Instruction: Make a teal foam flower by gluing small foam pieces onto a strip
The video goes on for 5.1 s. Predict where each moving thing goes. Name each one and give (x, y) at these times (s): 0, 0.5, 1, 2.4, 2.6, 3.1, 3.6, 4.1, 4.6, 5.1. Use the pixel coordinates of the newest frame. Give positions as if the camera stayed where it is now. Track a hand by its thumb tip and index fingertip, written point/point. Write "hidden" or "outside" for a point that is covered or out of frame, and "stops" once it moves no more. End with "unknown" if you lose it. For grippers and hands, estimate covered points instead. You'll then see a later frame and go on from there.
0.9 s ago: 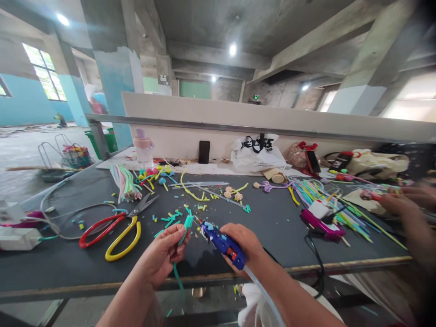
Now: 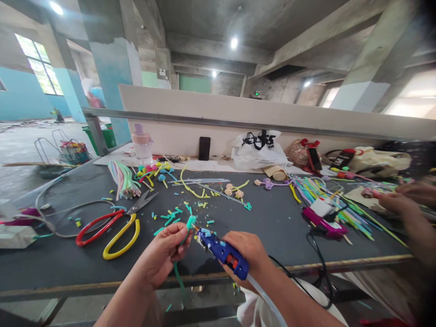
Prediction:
blue hot glue gun: (223, 253) (223, 254) (224, 251) (234, 223) (237, 228) stops
teal strip with flower head: (183, 242) (183, 242) (182, 242) (180, 240) (180, 240) (164, 232) (172, 236) (173, 237) (175, 239) (176, 241)
left hand: (189, 229)/(187, 234) (189, 230)/(186, 236) (187, 230)/(186, 235) (186, 227)/(185, 233) (186, 227)/(184, 233) (166, 221)/(165, 226) (174, 223)/(175, 230) (176, 224)/(176, 230) (180, 225)/(178, 232) (181, 227)/(180, 234)
right hand: (223, 259)/(222, 250) (222, 257)/(225, 253) (222, 257)/(223, 250) (259, 234)/(238, 207) (236, 221)/(224, 210) (190, 207)/(188, 207) (189, 212)/(189, 209) (196, 211)/(192, 210) (187, 226)/(193, 226) (191, 222)/(195, 222)

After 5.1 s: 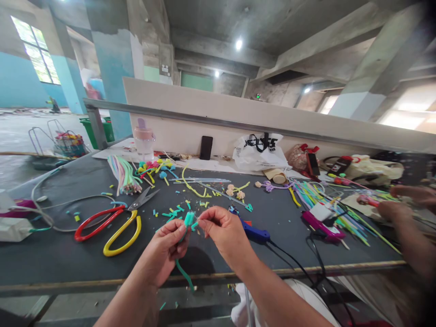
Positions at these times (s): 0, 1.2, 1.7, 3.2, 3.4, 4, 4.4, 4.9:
left hand: (187, 226)/(186, 233) (187, 226)/(187, 232) (189, 228)/(187, 234) (195, 229)/(191, 238) (194, 229)/(191, 238) (195, 230)/(195, 237) (195, 229)/(193, 239) (194, 229)/(192, 240)
right hand: (198, 221)/(201, 222) (196, 225)/(200, 222) (195, 220)/(198, 222) (193, 223)/(196, 224) (193, 224)/(196, 223) (195, 221)/(198, 219) (195, 220)/(197, 219) (193, 227)/(193, 218)

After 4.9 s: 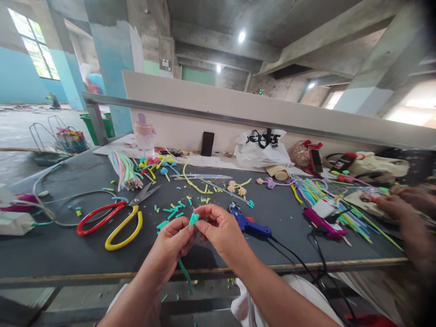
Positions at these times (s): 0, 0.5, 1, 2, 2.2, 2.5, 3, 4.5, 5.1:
small teal foam piece: (196, 219) (196, 220) (196, 220) (197, 222) (197, 222) (201, 221) (199, 221) (212, 232) (212, 229)
left hand: (195, 224)/(193, 235) (197, 226)/(195, 236) (195, 225)/(196, 236) (199, 227)/(196, 239) (199, 226)/(196, 239) (201, 226)/(195, 241) (199, 228)/(195, 242) (190, 217)/(194, 226) (189, 216)/(193, 227)
right hand: (195, 223)/(194, 214) (195, 224)/(194, 216) (196, 225)/(194, 218) (201, 223)/(199, 218) (201, 223)/(199, 219) (201, 225)/(199, 219) (200, 225)/(197, 220) (218, 225)/(216, 229) (232, 213)/(227, 215)

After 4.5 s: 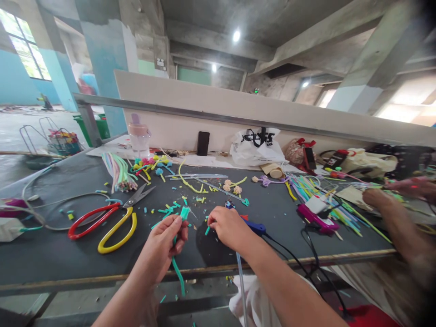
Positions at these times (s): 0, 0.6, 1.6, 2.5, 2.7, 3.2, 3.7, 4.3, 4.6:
teal strip with flower head: (177, 236) (177, 234) (174, 232) (184, 223) (184, 222) (183, 231) (182, 237) stops
blue flower with yellow stem: hidden hidden hidden hidden (158, 155) (173, 174) (198, 191) (199, 197) (197, 197)
right hand: (213, 224)/(211, 227) (226, 212)/(221, 213) (226, 204)/(224, 209) unknown

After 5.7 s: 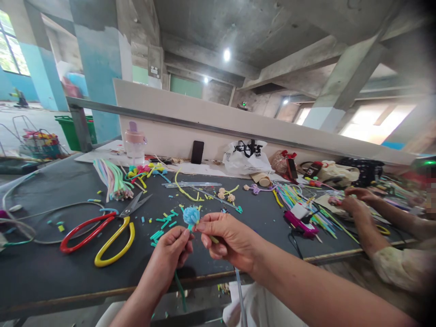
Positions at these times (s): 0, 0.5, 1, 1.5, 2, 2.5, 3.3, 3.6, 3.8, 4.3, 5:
teal strip with flower head: (182, 249) (178, 266) (175, 280) (174, 281) (182, 245) (181, 245) (185, 248) stops
small teal foam piece: (205, 236) (205, 236) (205, 236) (205, 236) (205, 236) (205, 236) (205, 236) (206, 236) (203, 238) (211, 232) (216, 245)
blue flower with yellow stem: (191, 216) (184, 219) (171, 230) (167, 234) (164, 201) (154, 195) (157, 200) stops
right hand: (196, 227)/(201, 231) (189, 224)/(188, 229) (192, 227)/(176, 225) (188, 223)/(170, 226) (172, 206)/(172, 210) (161, 197)/(161, 201) (242, 219)/(234, 219) (220, 237)/(211, 235) (215, 237)/(208, 238) (217, 234)/(213, 234) (216, 243)/(210, 229)

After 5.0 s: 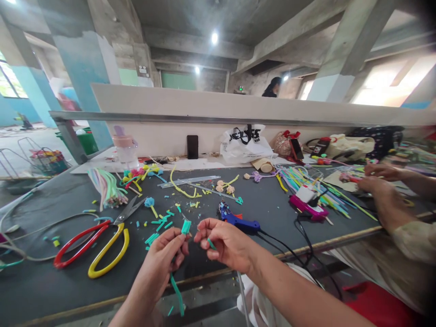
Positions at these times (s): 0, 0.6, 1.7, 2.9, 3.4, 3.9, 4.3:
blue hot glue gun: (238, 221) (238, 221) (214, 249) (214, 251) stops
small teal foam piece: (211, 243) (204, 229) stops
right hand: (207, 242)/(202, 227) (224, 208)/(225, 211) (218, 260)/(212, 248) (214, 255)/(213, 252) (216, 256)/(218, 258) (213, 257)/(215, 256) (216, 258)/(214, 253)

